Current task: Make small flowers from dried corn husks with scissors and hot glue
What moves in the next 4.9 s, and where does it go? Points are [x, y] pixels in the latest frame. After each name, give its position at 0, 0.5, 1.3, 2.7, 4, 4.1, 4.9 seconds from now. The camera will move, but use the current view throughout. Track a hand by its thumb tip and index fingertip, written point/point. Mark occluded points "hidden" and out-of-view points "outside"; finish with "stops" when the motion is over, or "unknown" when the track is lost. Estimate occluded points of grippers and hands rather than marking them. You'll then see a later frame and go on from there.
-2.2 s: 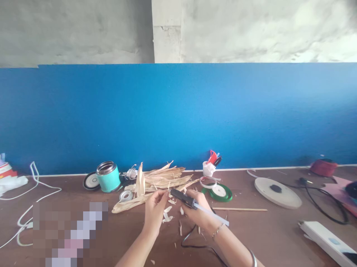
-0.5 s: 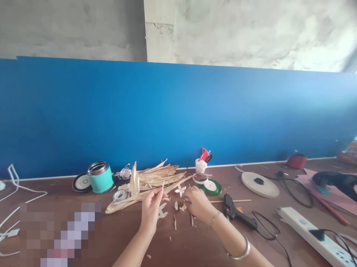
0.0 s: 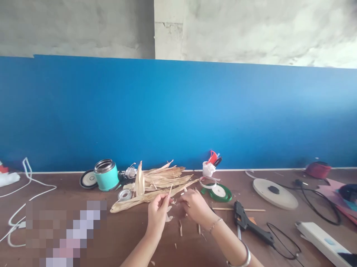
small rolled corn husk stem: [170, 192] [174, 199] [176, 199] [176, 197] [177, 201] stops
corn husk flower: [182, 194] [180, 198] [181, 198] hidden [183, 199] [183, 199] [187, 200]
left hand: [170, 195]/[172, 198] [173, 201]/[175, 202] [175, 201]/[177, 202] [175, 199]/[177, 201] [176, 204]/[174, 209] [175, 206]/[173, 210] [177, 207]/[178, 206]
right hand: [186, 202]/[179, 206] [183, 195]/[180, 198] [183, 194]/[181, 199] [180, 196]/[181, 198] [180, 204]/[176, 199] [177, 207]/[175, 204] [179, 207]/[179, 208]

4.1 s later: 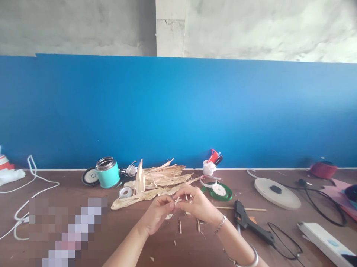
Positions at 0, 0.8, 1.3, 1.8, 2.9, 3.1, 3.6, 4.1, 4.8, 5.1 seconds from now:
small rolled corn husk stem: [176, 200] [178, 200] [176, 195] [178, 194] [178, 198] [178, 198] [171, 189] [154, 192] [155, 174] [156, 172]
left hand: [175, 204]/[173, 208] [176, 205]/[177, 204] [178, 199]/[175, 197] [179, 199]/[176, 198] [178, 198]/[178, 205] [178, 198]/[177, 206] [170, 193]/[169, 198] [152, 196]/[149, 198] [156, 176]/[155, 181] [157, 175]/[156, 180]
right hand: [177, 205]/[174, 202] [179, 205]/[178, 206] [178, 198]/[179, 197] [184, 193]/[181, 193] [184, 196]/[179, 188] [184, 196]/[179, 188] [187, 188]/[183, 188] [223, 193]/[217, 193] [213, 184]/[208, 184] [213, 182]/[210, 185]

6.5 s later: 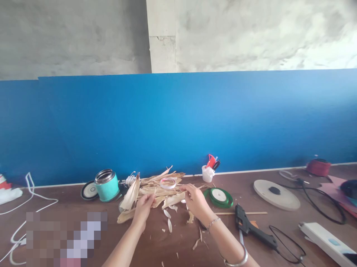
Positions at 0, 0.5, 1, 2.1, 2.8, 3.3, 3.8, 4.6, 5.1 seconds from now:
small rolled corn husk stem: [155, 193] [163, 187] [171, 194] [173, 195] [174, 197] stops
left hand: [156, 194]/[155, 199] [163, 192]/[164, 197] [171, 198]/[172, 204] [172, 198]/[174, 199] [173, 199]/[173, 204] [173, 200]/[173, 206] [175, 201]/[175, 205] [170, 203]/[172, 207] [170, 204]/[172, 207]
right hand: [189, 196]/[178, 191] [192, 191]/[183, 186] [174, 199]/[171, 198] [174, 197]/[174, 198] [177, 194]/[180, 201] [179, 197]/[177, 197] [179, 199]/[178, 200] [177, 201]/[175, 200] [176, 205]/[178, 208]

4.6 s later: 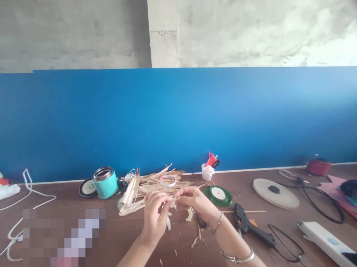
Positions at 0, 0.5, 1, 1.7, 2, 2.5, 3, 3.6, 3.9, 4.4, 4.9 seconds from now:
black hot glue gun: [245, 221] [245, 221] [245, 221] [245, 221] [245, 221] [245, 221] [245, 221] [245, 221] [242, 223] [249, 205] [191, 215]
small rolled corn husk stem: [173, 199] [173, 198] [172, 197] [172, 194] [168, 190] [164, 190] [174, 193] [177, 197] [177, 196] [175, 196] [173, 200]
left hand: [169, 201]/[171, 205] [169, 202]/[172, 205] [169, 197]/[170, 201] [169, 194]/[170, 198] [167, 194]/[169, 201] [166, 193]/[167, 197] [173, 196]/[176, 201] [177, 199]/[177, 204] [177, 201]/[178, 205] [175, 201]/[176, 205] [174, 202]/[175, 206]
right hand: [176, 199]/[175, 198] [175, 203]/[177, 206] [174, 199]/[175, 201] [178, 188]/[177, 196] [180, 188]/[183, 197] [180, 184]/[187, 199] [176, 192]/[179, 195] [183, 188]/[183, 192] [239, 208]/[234, 207] [255, 216]/[251, 210] [192, 220]/[191, 221]

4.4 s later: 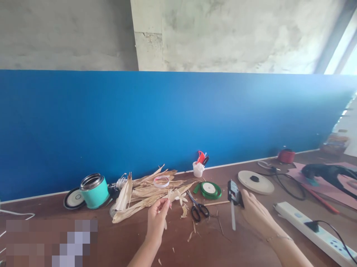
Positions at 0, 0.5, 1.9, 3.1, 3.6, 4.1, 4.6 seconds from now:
black hot glue gun: [235, 195] [186, 211] [188, 216] stops
small rolled corn husk stem: [169, 195] [168, 200] [172, 203] stops
left hand: [170, 200]/[171, 204] [168, 202]/[170, 206] [173, 205]/[174, 210] stops
right hand: [241, 204]/[237, 199] [186, 217]/[186, 217] [190, 221]/[189, 223] stops

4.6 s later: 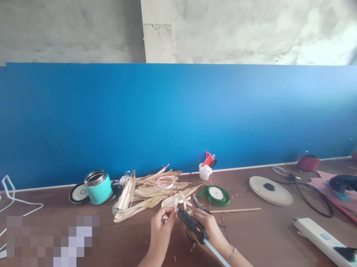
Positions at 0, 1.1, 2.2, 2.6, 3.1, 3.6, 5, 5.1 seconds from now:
black hot glue gun: [192, 224] [192, 224] [237, 217] [238, 220] stops
small rolled corn husk stem: [176, 207] [175, 208] [166, 195] [161, 194] [164, 197] [171, 203] [168, 207] [168, 207]
corn husk flower: [185, 200] [185, 200] [185, 200] [185, 200] [172, 203] [174, 202] [170, 203] [171, 203]
left hand: [176, 209]/[177, 211] [176, 209]/[177, 211] [168, 203]/[168, 203] [162, 201]/[163, 201] [165, 201]/[166, 203] [171, 205]/[172, 206] [167, 209]/[169, 209] [168, 210]/[170, 210]
right hand: [193, 228]/[192, 230] [194, 229]/[193, 231] [258, 230]/[244, 219] [185, 220]/[183, 223] [175, 218]/[171, 219] [178, 202]/[176, 204] [170, 205]/[171, 205] [170, 205]/[173, 206]

